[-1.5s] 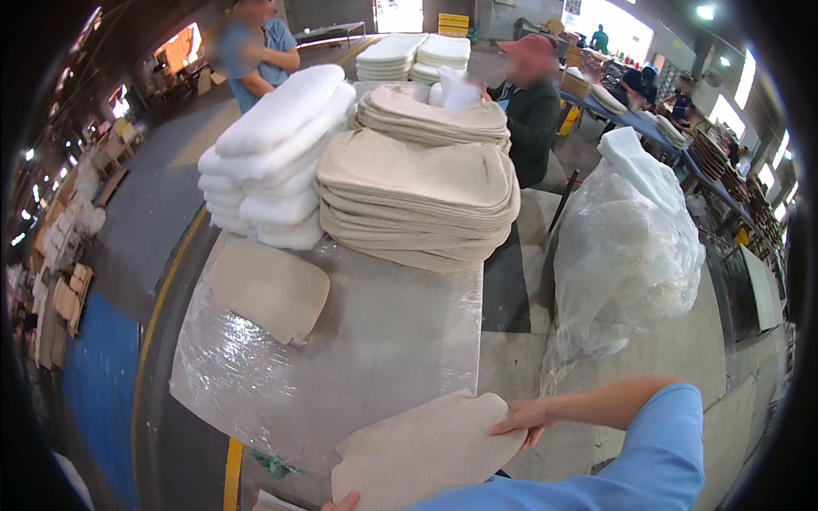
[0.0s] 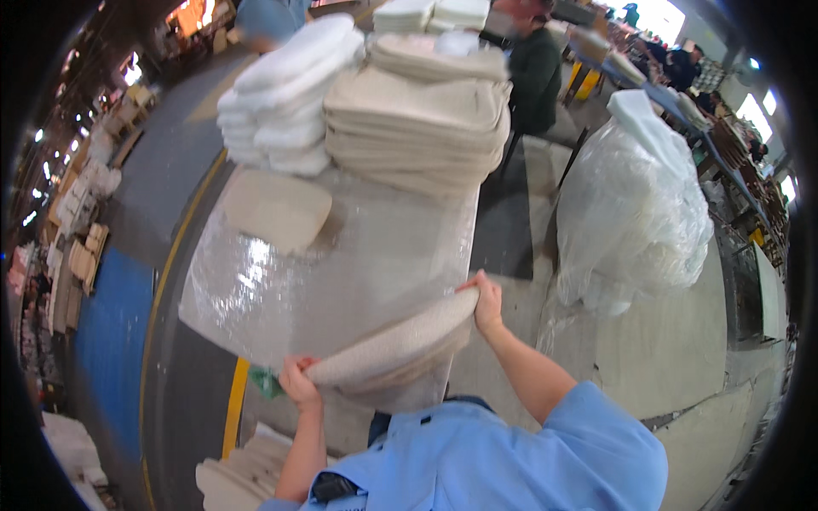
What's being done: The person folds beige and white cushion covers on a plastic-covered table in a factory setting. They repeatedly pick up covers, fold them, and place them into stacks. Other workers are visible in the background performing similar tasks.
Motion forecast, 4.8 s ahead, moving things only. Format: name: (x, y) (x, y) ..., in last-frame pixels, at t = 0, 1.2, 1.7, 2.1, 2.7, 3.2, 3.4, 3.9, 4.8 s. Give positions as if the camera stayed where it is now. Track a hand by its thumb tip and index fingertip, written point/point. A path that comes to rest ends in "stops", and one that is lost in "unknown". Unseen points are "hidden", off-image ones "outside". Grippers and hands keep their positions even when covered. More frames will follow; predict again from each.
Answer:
beige covered cushion panel: (394, 347) (385, 315) (376, 312) (376, 319) (374, 275) (381, 348) (381, 348) (386, 338) (368, 321)
left hand: (282, 356)/(306, 356) (351, 294)/(359, 282) (343, 284)/(347, 271) (352, 301)/(364, 295) (333, 253)/(316, 209) (338, 329)/(361, 294) (331, 327)/(364, 305) (374, 336)/(381, 329) (325, 344)/(338, 332)
right hand: (479, 272)/(459, 290) (389, 270)/(378, 259) (374, 271)/(367, 262) (375, 280)/(371, 267) (394, 231)/(370, 194) (385, 301)/(364, 241) (389, 294)/(386, 301) (383, 293)/(397, 298) (411, 225)/(399, 220)

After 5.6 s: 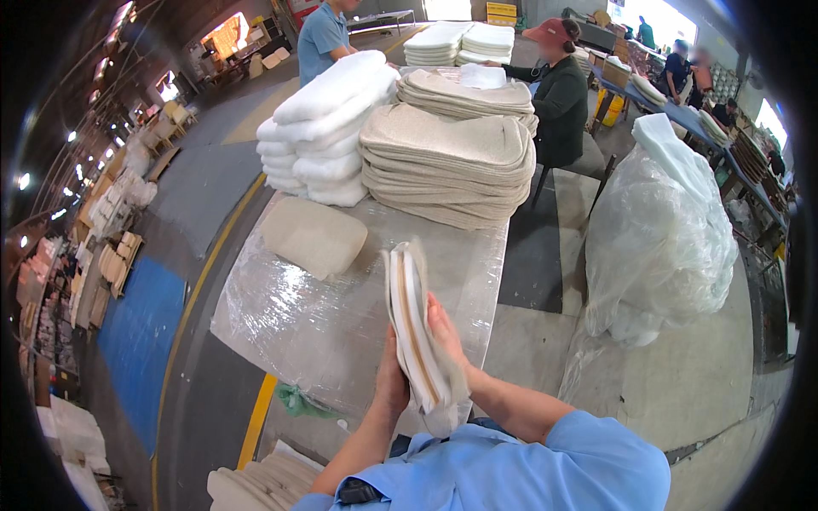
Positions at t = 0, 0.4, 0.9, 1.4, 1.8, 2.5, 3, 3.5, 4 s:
beige covered cushion panel: (419, 339) (421, 350) (421, 348) (418, 332) (416, 325) (422, 325) (431, 328) (393, 309) (375, 336)
left hand: (388, 335)/(402, 317) (389, 303)/(399, 287) (405, 268)/(402, 250) (404, 265)/(403, 261) (402, 267)/(400, 264) (412, 261)/(415, 244) (414, 269)/(419, 264) (366, 231)/(401, 239) (363, 264)/(368, 256)
right hand: (427, 313)/(419, 301) (420, 295)/(428, 274) (442, 243)/(422, 252) (409, 239)/(398, 264) (405, 234)/(397, 263) (425, 268)/(426, 251) (441, 228)/(418, 247) (397, 219)/(376, 254) (352, 233)/(343, 266)

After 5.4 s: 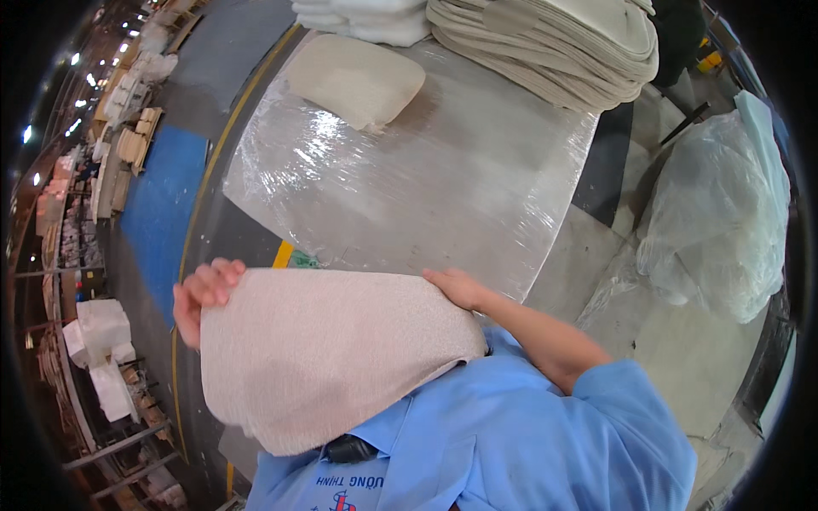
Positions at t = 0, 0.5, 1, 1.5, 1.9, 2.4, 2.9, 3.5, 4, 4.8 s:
beige covered cushion panel: (326, 351) (420, 281) (484, 247) (496, 245) (514, 247) (512, 231) (503, 216) (506, 210) (475, 214) (421, 231)
left hand: (178, 285)/(209, 310) (297, 307)/(320, 297) (424, 286)/(442, 292) (505, 153)/(500, 136) (511, 124)/(509, 123) (515, 132)/(517, 129) (469, 295)/(469, 260) (476, 330)/(456, 250) (461, 316)/(446, 266) (340, 162)/(335, 124)
right hand: (422, 270)/(425, 289) (525, 175)/(498, 184) (533, 128)/(515, 128) (513, 138)/(515, 117) (529, 124)/(527, 118) (529, 131)/(528, 128) (547, 207)/(548, 195) (519, 237)/(530, 217) (488, 270)/(482, 216) (450, 219)/(450, 223)

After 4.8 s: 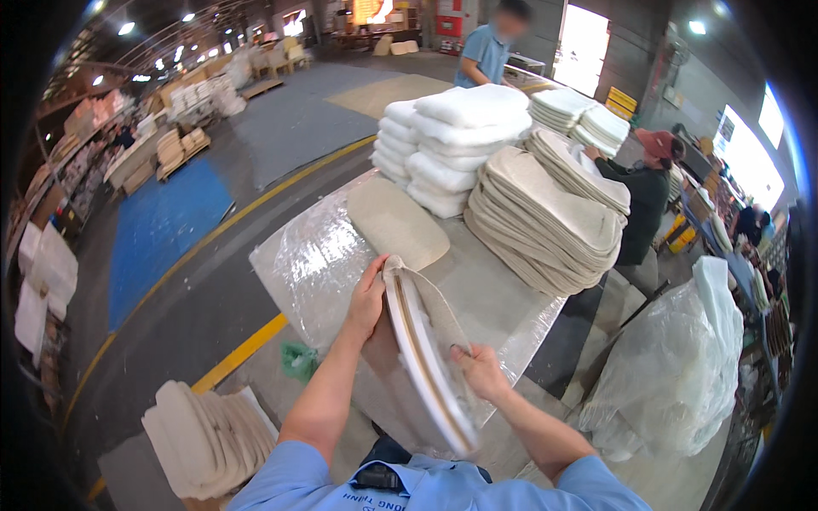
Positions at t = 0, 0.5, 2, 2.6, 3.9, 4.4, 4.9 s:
beige covered cushion panel: (424, 355) (421, 367) (456, 338) (448, 338) (444, 327) stops
left hand: (385, 286)/(392, 259) (420, 290)/(424, 269) (450, 293)/(451, 285) (443, 287)/(445, 280) (442, 285)/(442, 282) (442, 291)/(441, 288) (434, 291)/(433, 289)
right hand: (449, 351)/(446, 356) (438, 370)/(437, 373) (457, 260)/(446, 290) (453, 306)/(462, 278) (445, 301)/(460, 274) (452, 303)/(452, 284) (440, 305)/(439, 293)

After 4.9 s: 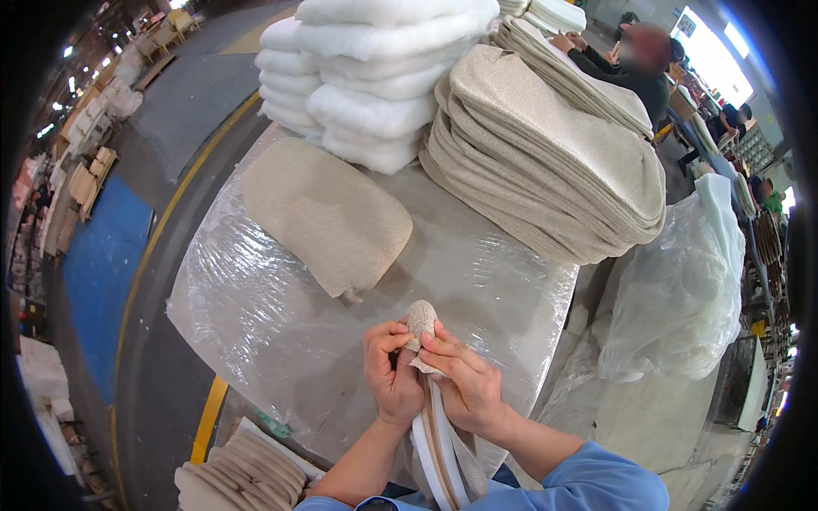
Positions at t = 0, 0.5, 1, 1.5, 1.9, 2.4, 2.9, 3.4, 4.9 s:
beige covered cushion panel: (437, 409) (427, 399) (431, 373) (368, 376) (393, 359) (393, 373) (425, 389) (450, 455) outside
left hand: (412, 342)/(409, 340) (378, 333)/(380, 327) (382, 310)/(401, 301) (499, 423)/(480, 416) (315, 381)/(312, 377) (264, 357)/(285, 350) (291, 406)/(303, 390) (385, 486)/(370, 464) outside
right hand: (428, 371)/(422, 353) (416, 276)/(398, 308) (501, 317)/(435, 320) (529, 369)/(495, 386) (546, 348)/(506, 362) (538, 351)/(505, 362) (561, 388)/(540, 374) (535, 452)/(542, 405) outside

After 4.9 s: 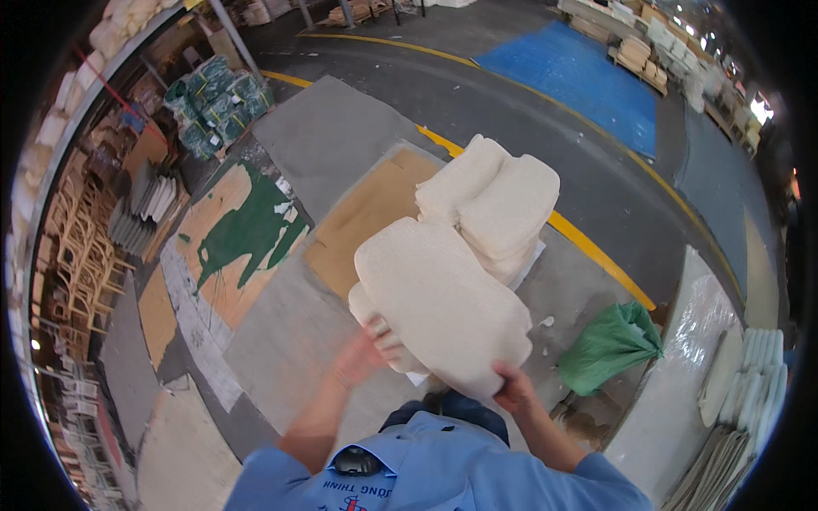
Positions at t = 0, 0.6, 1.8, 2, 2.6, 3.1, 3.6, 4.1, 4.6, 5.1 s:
beige covered cushion panel: (441, 304) (376, 277) (458, 339) stops
left hand: (364, 316)/(386, 307) (348, 286)/(357, 283) (411, 284)/(413, 273) (471, 339)/(475, 332) (554, 484)/(554, 476) (702, 504)/(700, 504) (749, 430)/(751, 420) unknown
right hand: (496, 363)/(485, 352) (431, 368)/(430, 369) (391, 472)/(388, 470) (402, 505)/(397, 504) outside outside outside outside unknown

